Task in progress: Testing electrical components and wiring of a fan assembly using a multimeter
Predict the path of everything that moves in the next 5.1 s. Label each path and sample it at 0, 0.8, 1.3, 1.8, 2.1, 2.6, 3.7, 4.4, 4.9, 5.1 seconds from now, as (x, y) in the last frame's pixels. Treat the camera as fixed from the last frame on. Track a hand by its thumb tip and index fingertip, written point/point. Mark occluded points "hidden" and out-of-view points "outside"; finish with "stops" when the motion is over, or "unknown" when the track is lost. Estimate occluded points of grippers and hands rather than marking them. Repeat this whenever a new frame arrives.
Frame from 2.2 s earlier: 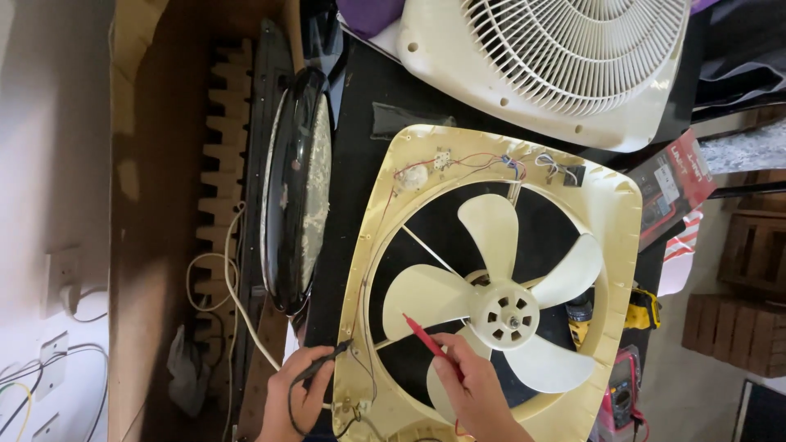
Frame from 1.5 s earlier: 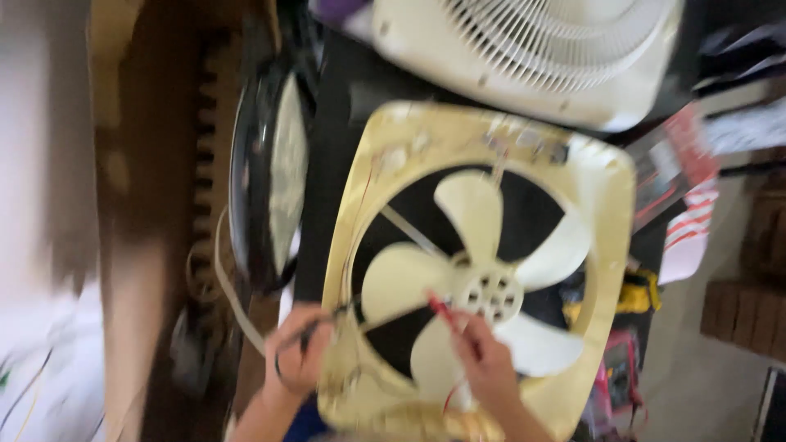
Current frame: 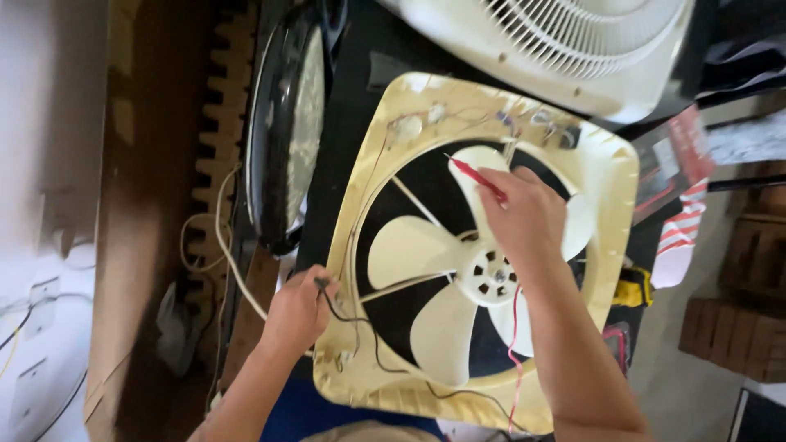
red multimeter probe: (480, 180) (460, 126) (457, 127) (488, 154) (501, 210) (494, 264) (477, 261) (471, 260) stops
black multimeter probe: (322, 286) (320, 278) (321, 276) (293, 287) (293, 297) (292, 300) (299, 308) stops
left hand: (336, 291)/(328, 284) (331, 282)/(327, 285) (334, 278)/(326, 275) (306, 283)/(300, 287) (301, 292)/(298, 294) (299, 297)/(295, 298) (308, 306)/(301, 303) stops
right hand: (480, 185)/(477, 177) (462, 126)/(456, 122) (475, 140)/(457, 126) (478, 136)/(492, 162) (508, 223)/(511, 207) (500, 275)/(504, 263) (485, 271)/(488, 260) (479, 271)/(482, 260) (476, 272)/(480, 260) (473, 271)/(475, 261)

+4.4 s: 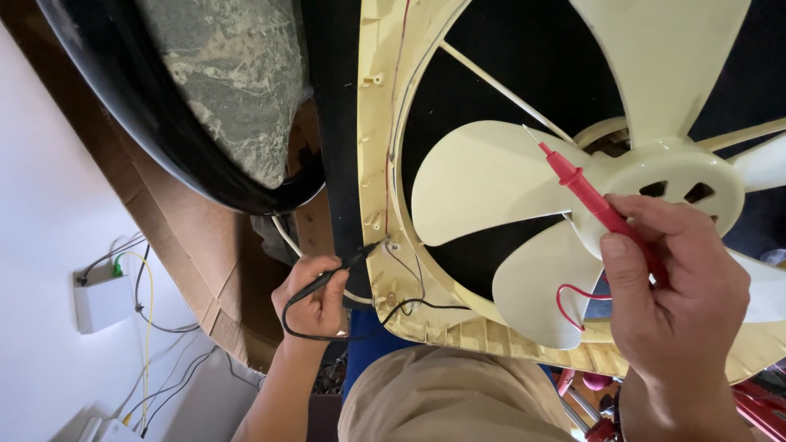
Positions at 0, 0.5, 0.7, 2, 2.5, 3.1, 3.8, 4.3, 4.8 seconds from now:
red multimeter probe: (599, 206) (593, 213) (584, 212) (663, 166) outside outside outside outside outside
black multimeter probe: (332, 273) (332, 271) (332, 272) (331, 276) (343, 263) (349, 261) (355, 258) (352, 259) (346, 263)
left hand: (340, 271)/(336, 264) (339, 270)/(337, 264) (339, 271)/(336, 266) (340, 272)/(341, 266) (357, 265)/(358, 254) (362, 265)/(365, 249) (363, 259)/(367, 247) (361, 260)/(365, 250) (356, 261)/(360, 256)
right hand: (615, 232)/(624, 206) (607, 236)/(618, 209) (598, 240)/(608, 214) (679, 181)/(695, 157) (608, 8)/outside outside outside outside outside

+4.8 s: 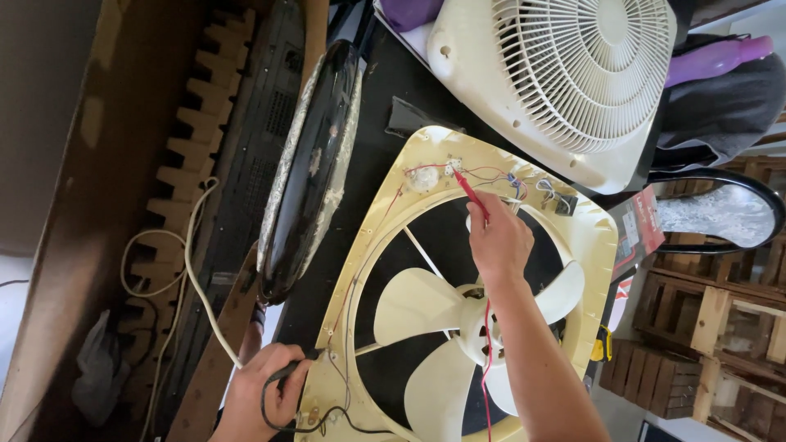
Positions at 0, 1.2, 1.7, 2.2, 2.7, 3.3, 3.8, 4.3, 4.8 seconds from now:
red multimeter probe: (472, 194) (432, 165) (434, 163) (442, 163) (439, 166) (438, 166) (438, 169) (448, 161) (550, 239)
black multimeter probe: (292, 366) (279, 390) (262, 391) (262, 388) (268, 386) (268, 388) (272, 390) (289, 398) (326, 428)
left hand: (305, 363)/(305, 361) (291, 388)/(295, 383) (275, 387)/(277, 383) (274, 380)/(280, 381) (282, 385)/(285, 376) (280, 384)/(284, 378) (284, 384)/(285, 388) (301, 394)/(299, 398) (343, 428)/(351, 407)
right hand: (473, 204)/(475, 197) (405, 190)/(437, 162) (411, 187)/(429, 166) (409, 186)/(433, 171) (411, 184)/(429, 170) (412, 186)/(427, 175) (412, 185)/(421, 176) (421, 181)/(437, 167) (535, 251)/(525, 252)

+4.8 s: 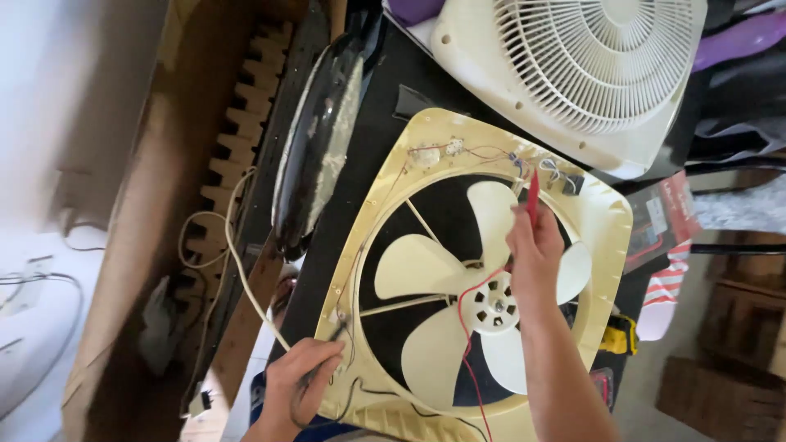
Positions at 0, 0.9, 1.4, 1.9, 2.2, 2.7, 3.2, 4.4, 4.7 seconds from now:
red multimeter probe: (533, 199) (481, 385) outside (259, 390) (290, 334) (296, 322) (330, 291) (344, 289) (342, 290)
black multimeter probe: (322, 356) (335, 392) (378, 418) (532, 346) (524, 323) (485, 329) (479, 331) stops
left hand: (336, 358)/(345, 342) (350, 422)/(358, 408) outside (267, 405)/(283, 401) (284, 346)/(292, 309) (289, 334)/(295, 308) (304, 294)/(330, 292) (322, 283)/(332, 296) (313, 284)/(332, 294)
right hand: (518, 211)/(510, 213) (480, 411)/(479, 402) (383, 426)/(374, 400) (548, 342)/(520, 354) (514, 339)/(513, 312) (487, 339)/(486, 322) (484, 343)/(486, 330) (481, 337)/(482, 326) (482, 336)/(483, 326)

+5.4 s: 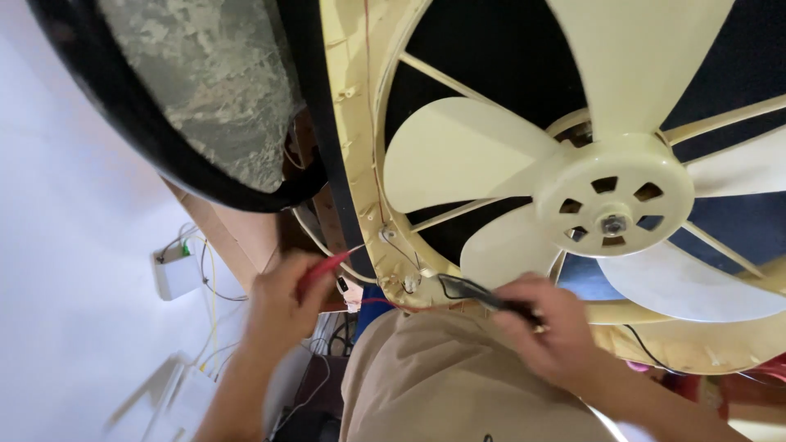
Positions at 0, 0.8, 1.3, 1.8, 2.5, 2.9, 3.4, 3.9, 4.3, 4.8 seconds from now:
red multimeter probe: (319, 270) (355, 275) (364, 277) (367, 275) stops
black multimeter probe: (491, 298) (349, 275) (357, 273) (361, 270) stops
left hand: (333, 278)/(329, 271) (376, 287)/(366, 274) (373, 277)/(368, 270) stops
right hand: (499, 317)/(497, 295) (324, 210)/(333, 212) (384, 197)/(389, 218) (390, 204)/(394, 221) (377, 250)/(385, 235) (377, 242)/(381, 226) (371, 243)/(372, 229) (375, 237)/(375, 226) (389, 244)/(400, 224) (388, 240)/(399, 236)

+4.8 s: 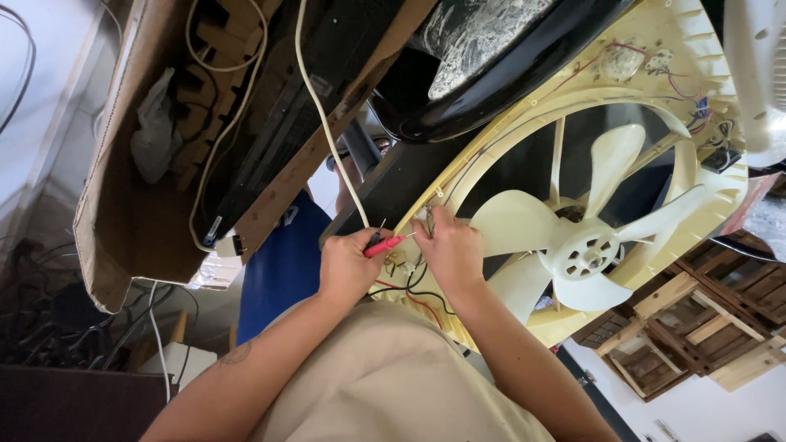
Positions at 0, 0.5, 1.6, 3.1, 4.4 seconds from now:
red multimeter probe: (382, 246) (382, 246) (383, 246) (384, 242) (416, 212)
black multimeter probe: (375, 238) (374, 239) (375, 239) (375, 235) (543, 248)
left hand: (383, 250)/(388, 238) (384, 250)/(389, 238) (384, 249)/(389, 239) (387, 248)/(388, 236) (393, 225)/(401, 220)
right hand: (412, 222)/(435, 223) (414, 226)/(431, 220) (407, 226)/(434, 222) (430, 202)/(430, 201) (550, 273)/(546, 254)

